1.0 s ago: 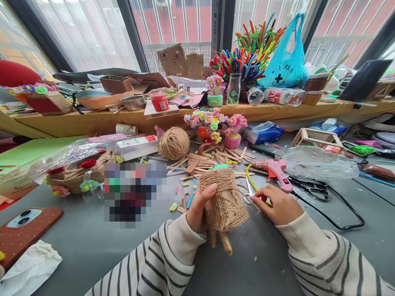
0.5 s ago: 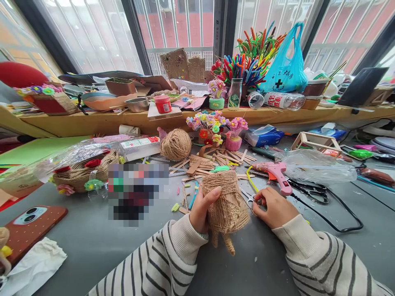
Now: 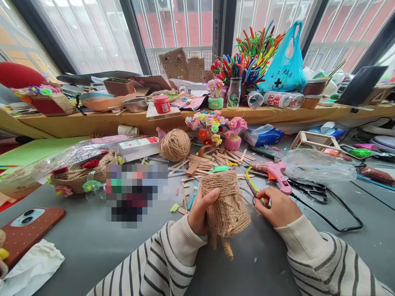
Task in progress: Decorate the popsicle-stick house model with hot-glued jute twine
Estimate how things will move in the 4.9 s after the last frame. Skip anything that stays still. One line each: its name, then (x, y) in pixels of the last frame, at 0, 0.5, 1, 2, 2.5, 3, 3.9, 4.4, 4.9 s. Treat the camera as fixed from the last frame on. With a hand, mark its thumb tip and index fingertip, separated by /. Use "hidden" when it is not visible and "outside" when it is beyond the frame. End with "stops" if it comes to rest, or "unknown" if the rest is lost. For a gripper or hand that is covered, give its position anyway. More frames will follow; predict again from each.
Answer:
small metal scissors: (255, 193) (279, 213) (265, 228) (261, 225) (258, 222) (258, 222) (265, 195) (248, 197) (248, 197)
right hand: (258, 199)/(258, 201) (308, 230)/(288, 243) (277, 240)/(272, 269) (264, 239)/(275, 254) (260, 236)/(273, 251) (261, 234)/(274, 245) (255, 198)/(260, 206) (257, 199)/(254, 201) (254, 216)/(251, 218)

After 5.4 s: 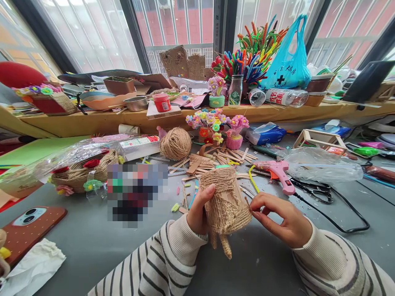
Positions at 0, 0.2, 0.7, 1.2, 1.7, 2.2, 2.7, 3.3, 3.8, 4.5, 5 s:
twine-wrapped popsicle-stick house model: (226, 202) (227, 203) (230, 208) (231, 208) (231, 207) (229, 206) (221, 189) (244, 213) (244, 209) (249, 181) (247, 184)
short piece of jute twine: (249, 206) (252, 204) (254, 220) (251, 220) (254, 216) (268, 208) (275, 216) (279, 231) hidden hidden hidden
left hand: (217, 185)/(227, 179) (217, 186)/(227, 178) (224, 191)/(231, 177) (225, 190)/(233, 177) (225, 190)/(232, 177) (224, 192)/(227, 175) (234, 208)/(203, 166) (234, 229)/(247, 237) (242, 229)/(254, 241) (241, 220)/(228, 176) (247, 215)/(227, 180)
right hand: (255, 212)/(252, 216) (260, 203)/(254, 203) (264, 219)/(255, 224) (262, 219)/(251, 221) (262, 217)/(255, 221) (277, 210)/(272, 208) (281, 185)/(276, 182) (274, 199)/(254, 223) (265, 194)/(248, 221) (271, 185)/(254, 192) (261, 198)/(251, 187)

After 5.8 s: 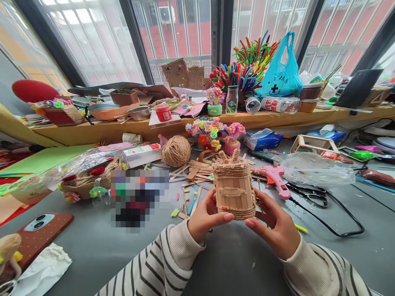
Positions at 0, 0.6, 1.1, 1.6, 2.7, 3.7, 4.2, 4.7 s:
twine-wrapped popsicle-stick house model: (234, 189) (234, 190) (232, 187) (220, 180) (227, 184) (241, 209) stops
short piece of jute twine: hidden hidden hidden (264, 226) hidden (277, 209) hidden hidden
left hand: (233, 218)/(231, 190) (236, 217)/(227, 189) (238, 215)/(220, 187) (228, 201)/(199, 178) (224, 207)/(203, 176) (229, 214)/(217, 189) (231, 216)/(222, 196) (230, 211)/(221, 188)
right hand: (245, 217)/(247, 188) (244, 216)/(246, 188) (243, 213)/(241, 189) (260, 196)/(255, 181) (327, 168)/(326, 160) (275, 194)/(271, 184) (260, 204)/(254, 205) (260, 196)/(251, 192)

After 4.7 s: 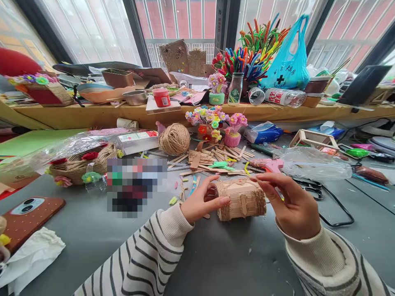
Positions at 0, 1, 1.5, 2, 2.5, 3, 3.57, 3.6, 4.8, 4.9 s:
twine-wrapped popsicle-stick house model: (241, 200) (242, 200) (218, 175) (207, 167) (176, 157) (177, 157) (182, 156) (186, 156) (223, 166) (223, 166)
short piece of jute twine: hidden (279, 201) (291, 200) (291, 203) (279, 210) (278, 211) stops
left hand: (231, 200)/(221, 178) (230, 200)/(218, 177) (198, 166)/(212, 165) (191, 160)/(215, 164) (187, 169)/(200, 164) (187, 168)/(200, 164) (177, 162)/(200, 160) (174, 161)/(199, 158) (215, 192)/(215, 167) (215, 193)/(215, 168)
right hand: (263, 186)/(255, 181) (290, 174)/(289, 174) (298, 171)/(294, 173) (291, 175)/(287, 175) (282, 182)/(277, 181) (279, 184)/(274, 182) (277, 185)/(271, 183) (276, 185)/(271, 183) (275, 188)/(268, 184) (274, 188)/(268, 184)

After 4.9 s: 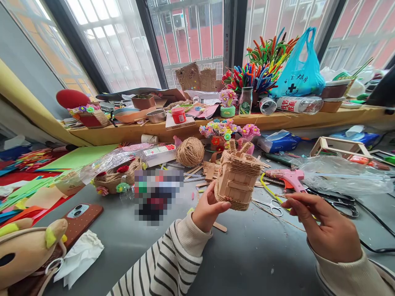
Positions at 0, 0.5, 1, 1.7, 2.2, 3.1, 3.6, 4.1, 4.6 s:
twine-wrapped popsicle-stick house model: (238, 178) (236, 178) (239, 180) (257, 198) (258, 198) (264, 202) (262, 197) (255, 197) (253, 197)
short piece of jute twine: (295, 225) (295, 225) (298, 227) (293, 226) (294, 226) (297, 228) (293, 228) (287, 225) (285, 225)
left hand: (231, 205)/(230, 181) (224, 201)/(227, 178) (229, 195)/(231, 182) (248, 217)/(241, 191) (252, 226)/(242, 189) (254, 233)/(247, 189) (248, 217)/(234, 182) (240, 201)/(232, 184) (238, 199)/(231, 186)
right hand: (292, 202)/(286, 197) (292, 203)/(287, 200) (300, 195)/(292, 191) (292, 203)/(281, 190) (293, 202)/(284, 195) (290, 200)/(284, 206) (288, 201)/(282, 204) (279, 203)/(276, 206) (277, 205)/(275, 206)

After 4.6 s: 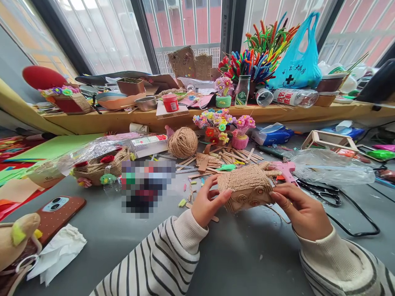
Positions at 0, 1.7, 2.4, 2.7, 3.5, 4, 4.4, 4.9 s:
twine-wrapped popsicle-stick house model: (246, 188) (252, 192) (252, 196) (253, 202) stops
short piece of jute twine: (278, 215) (284, 217) (288, 219) (293, 215) (286, 201) hidden hidden hidden
left hand: (232, 190)/(225, 177) (234, 190)/(233, 183) (246, 213)/(234, 184) (246, 214)/(236, 190) (248, 214)/(234, 183) (246, 213)/(239, 182) (242, 207)/(241, 184) (241, 205)/(241, 186)
right hand: (271, 195)/(268, 197) (278, 190)/(274, 189) (286, 182)/(271, 187) (290, 178)/(281, 174) (284, 187)/(276, 185) (263, 187)/(254, 189) (256, 187)/(248, 189) (256, 186)/(247, 187)

